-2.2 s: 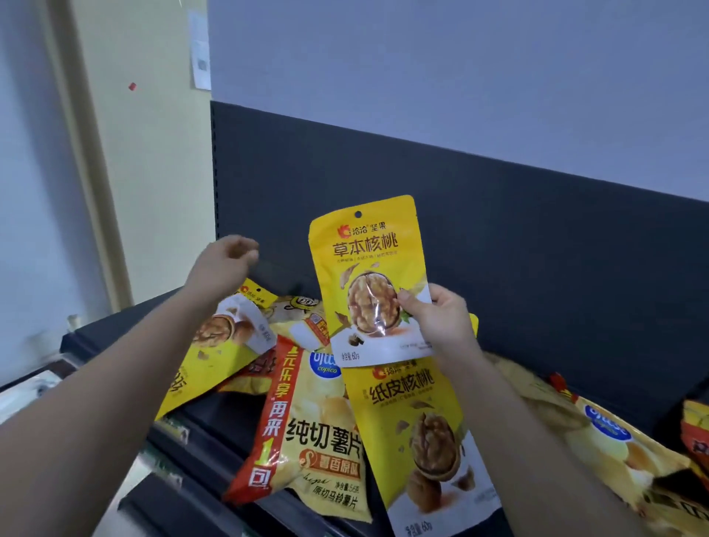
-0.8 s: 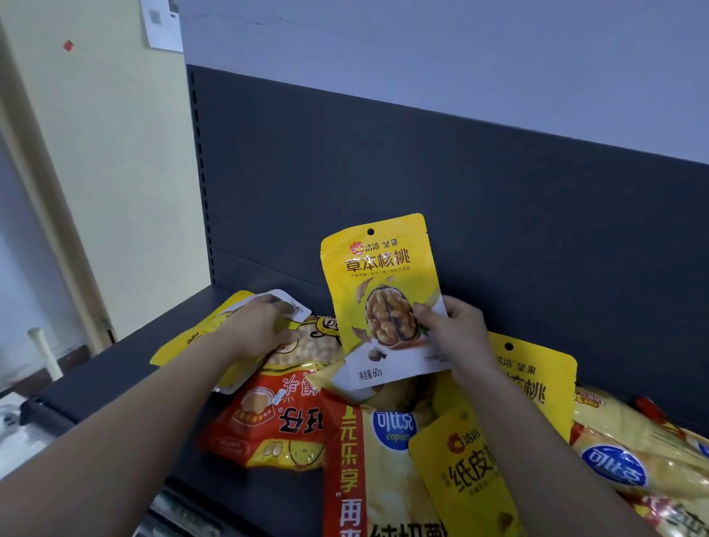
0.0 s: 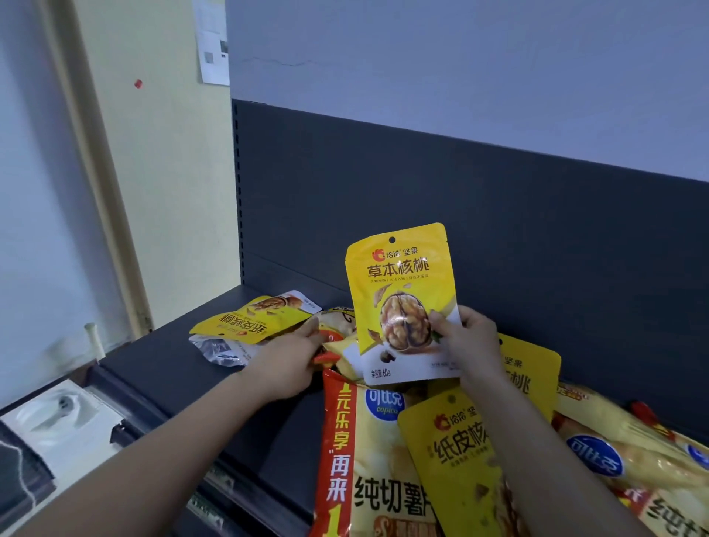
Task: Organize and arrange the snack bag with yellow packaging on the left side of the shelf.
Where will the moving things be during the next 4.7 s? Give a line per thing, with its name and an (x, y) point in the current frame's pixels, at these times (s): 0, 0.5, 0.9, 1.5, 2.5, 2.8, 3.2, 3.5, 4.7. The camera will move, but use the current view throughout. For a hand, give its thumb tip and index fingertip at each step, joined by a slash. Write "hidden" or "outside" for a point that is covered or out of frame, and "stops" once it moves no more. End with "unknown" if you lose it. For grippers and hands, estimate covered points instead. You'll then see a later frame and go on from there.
yellow herbal walnut pouch: (403, 304) (421, 301) (526, 300) outside hidden hidden hidden hidden outside
red and yellow cartoon snack bag: (330, 338) (316, 297) (391, 262) (707, 324) outside outside outside outside outside
left hand: (320, 364)/(333, 334) (301, 274)/(307, 267) (370, 241)/(380, 233) (666, 291)/(691, 284) outside outside outside outside (613, 384)/(584, 375)
right hand: (430, 312)/(431, 331) (444, 311)/(439, 321) (526, 310)/(518, 319) outside unknown

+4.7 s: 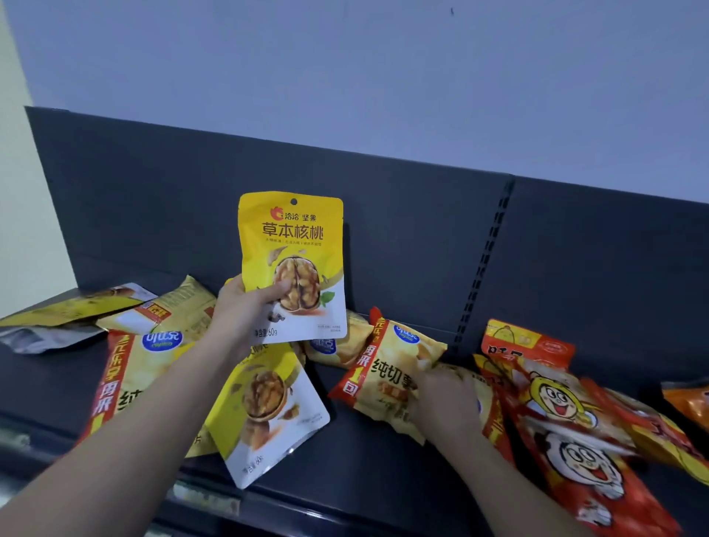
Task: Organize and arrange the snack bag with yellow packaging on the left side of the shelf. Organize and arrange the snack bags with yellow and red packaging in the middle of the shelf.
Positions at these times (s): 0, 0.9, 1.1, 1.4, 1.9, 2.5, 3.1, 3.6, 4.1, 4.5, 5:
yellow herbal walnut pouch: (294, 268) (210, 255) (223, 270) (218, 268) (124, 222) (84, 263) (124, 336) (97, 329) stops
yellow paper-shell walnut pouch: (266, 410) (265, 300) (257, 283) (253, 269) (134, 227) (13, 300) (55, 354) stops
yellow paper-shell walnut pouch: (282, 352) (282, 352) (282, 352) (282, 352) (252, 320) (151, 248) (153, 314) (145, 305) stops
yellow and red potato chip bag: (166, 310) (166, 310) (166, 310) (166, 310) (166, 310) (166, 310) (166, 310) (183, 316) (212, 314) (242, 304) (281, 262)
yellow and red potato chip bag: hidden hidden hidden hidden hidden (140, 287) (140, 287) (140, 287) (217, 319) (241, 270) (325, 221)
left hand: (291, 282)/(285, 283) (167, 272)/(193, 274) (179, 282)/(205, 285) (172, 268)/(188, 277) (74, 221)/(91, 232) (31, 247)/(34, 260) (86, 290)/(90, 292) (152, 267)/(159, 261) (198, 322)/(195, 284) (230, 314)/(232, 273) (281, 264)/(287, 215)
right hand: (416, 394)/(414, 382) (253, 307)/(272, 301) (246, 290)/(248, 290) (256, 267)/(254, 294) (258, 268)/(258, 262) (140, 204)/(123, 198) (113, 258)/(127, 283) (180, 284)/(196, 285) (265, 351)/(269, 306) (271, 294)/(294, 248) (335, 225)/(349, 219)

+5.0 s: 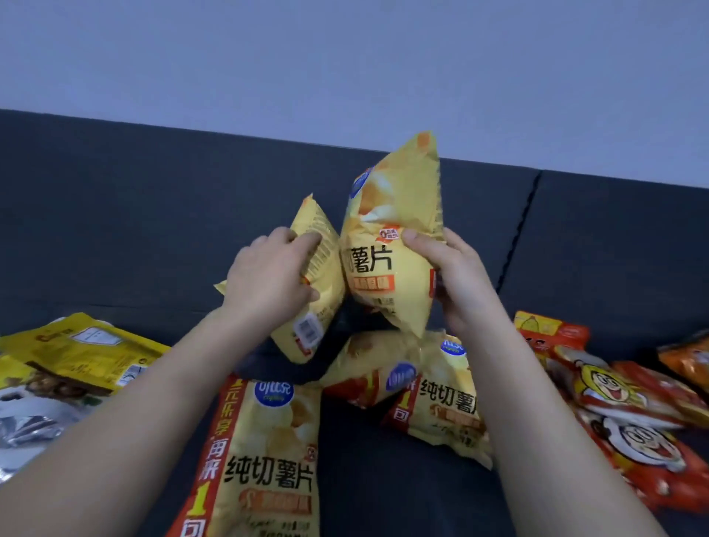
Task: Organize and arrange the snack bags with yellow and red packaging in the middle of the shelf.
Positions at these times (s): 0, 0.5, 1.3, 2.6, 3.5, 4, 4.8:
yellow herbal walnut pouch: (44, 393) (44, 393) (44, 393) (44, 393) (85, 391) (92, 393) (156, 334)
yellow paper-shell walnut pouch: (89, 351) (89, 351) (89, 351) (89, 351) (125, 349) (140, 351) (251, 318)
yellow and red potato chip bag: (260, 460) (260, 460) (256, 469) (368, 460) (378, 430) stops
yellow and red potato chip bag: (301, 282) (420, 335) (432, 320) stops
yellow and red potato chip bag: (393, 238) (479, 298) (500, 307) stops
yellow and red potato chip bag: (374, 368) (374, 368) (362, 395) (389, 371) stops
left hand: (320, 288)/(318, 229) (429, 320)/(403, 288) (303, 446)/(260, 370) (325, 466)/(296, 441) (13, 400)/outside (39, 370)/(16, 376) (102, 327)/(94, 321)
right hand: (399, 241)/(404, 231) (510, 330)/(513, 287) (324, 413)/(331, 411) (343, 458)/(339, 414) (80, 423)/(111, 390) (110, 388)/(116, 361) (250, 362)/(246, 354)

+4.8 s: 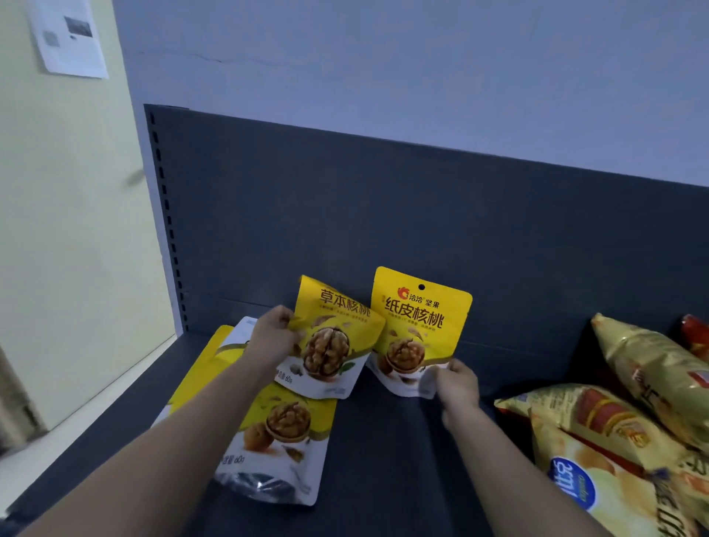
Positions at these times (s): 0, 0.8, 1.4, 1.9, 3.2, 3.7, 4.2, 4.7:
yellow herbal walnut pouch: (329, 341) (349, 317) (326, 318) (324, 310) (275, 262) stops
yellow paper-shell walnut pouch: (282, 432) (284, 422) (256, 450) (258, 430) (383, 345) (412, 355) (414, 354) (423, 357)
yellow paper-shell walnut pouch: (415, 334) (363, 275) stops
yellow paper-shell walnut pouch: (227, 354) (227, 354) (227, 354) (227, 354) (250, 401) (261, 311) (324, 348) (327, 345)
left hand: (300, 334)/(297, 328) (294, 367)/(246, 326) (257, 405)/(264, 352) (281, 353)/(274, 344) (265, 391)/(268, 351) (338, 333)/(331, 335) (349, 333)/(385, 280) (321, 318)/(323, 309)
right hand: (432, 385)/(436, 377) (373, 322)/(367, 324) (356, 327)/(349, 324) (351, 322)/(367, 329) (409, 328)/(407, 322) (441, 337)/(440, 337) (437, 336)/(436, 329) (447, 335)/(443, 330)

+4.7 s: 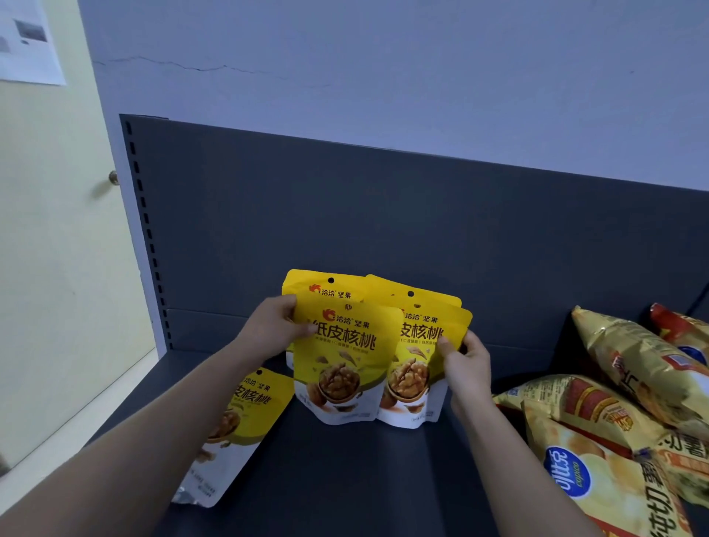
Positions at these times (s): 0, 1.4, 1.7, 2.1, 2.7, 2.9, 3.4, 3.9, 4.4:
yellow paper-shell walnut pouch: (421, 360) (355, 346) stops
yellow paper-shell walnut pouch: (343, 357) (263, 333) (271, 310) stops
yellow paper-shell walnut pouch: (230, 432) (230, 432) (230, 432) (157, 447) (145, 431) (164, 401) (238, 372) (244, 369) (246, 372)
left hand: (316, 327)/(318, 318) (229, 310)/(227, 304) (218, 345)/(194, 326) (186, 422)/(139, 384) (137, 399)/(146, 389) (152, 369)/(161, 357) (207, 378)/(208, 373) (220, 376)/(212, 359) (225, 381)/(211, 355)
right hand: (441, 337)/(437, 332) (379, 326)/(394, 317) (362, 302)/(413, 275) (240, 376)/(242, 366) (221, 398)/(231, 385) (246, 376)/(238, 388) (292, 369)/(283, 373) (291, 381)/(292, 392) (294, 385)/(295, 384)

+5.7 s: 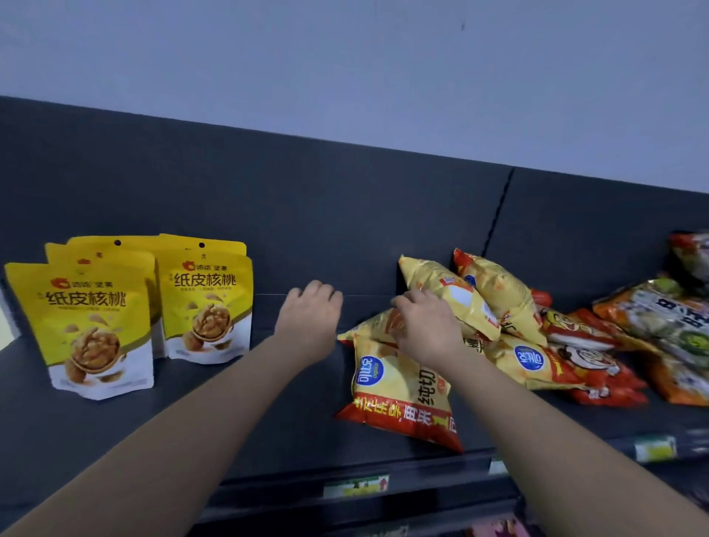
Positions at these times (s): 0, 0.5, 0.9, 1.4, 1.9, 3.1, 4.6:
yellow and red potato chip bag: (452, 297) (452, 297) (452, 297) (452, 297) (452, 297) (406, 305) (392, 310)
yellow and red potato chip bag: (379, 329) (387, 326) (388, 297) (346, 283) (342, 302) (343, 303) (325, 306)
left hand: (336, 323)/(338, 291) (358, 322)/(361, 307) (362, 296)/(332, 248) (335, 286)/(321, 287) (341, 311)/(323, 286) (343, 295)/(299, 253) (318, 304)/(279, 256)
right hand: (391, 326)/(390, 294) (399, 334)/(395, 304) (416, 279)/(410, 269) (375, 272)/(387, 262) (360, 283)/(362, 258) (416, 291)/(418, 253) (405, 311)/(421, 279)

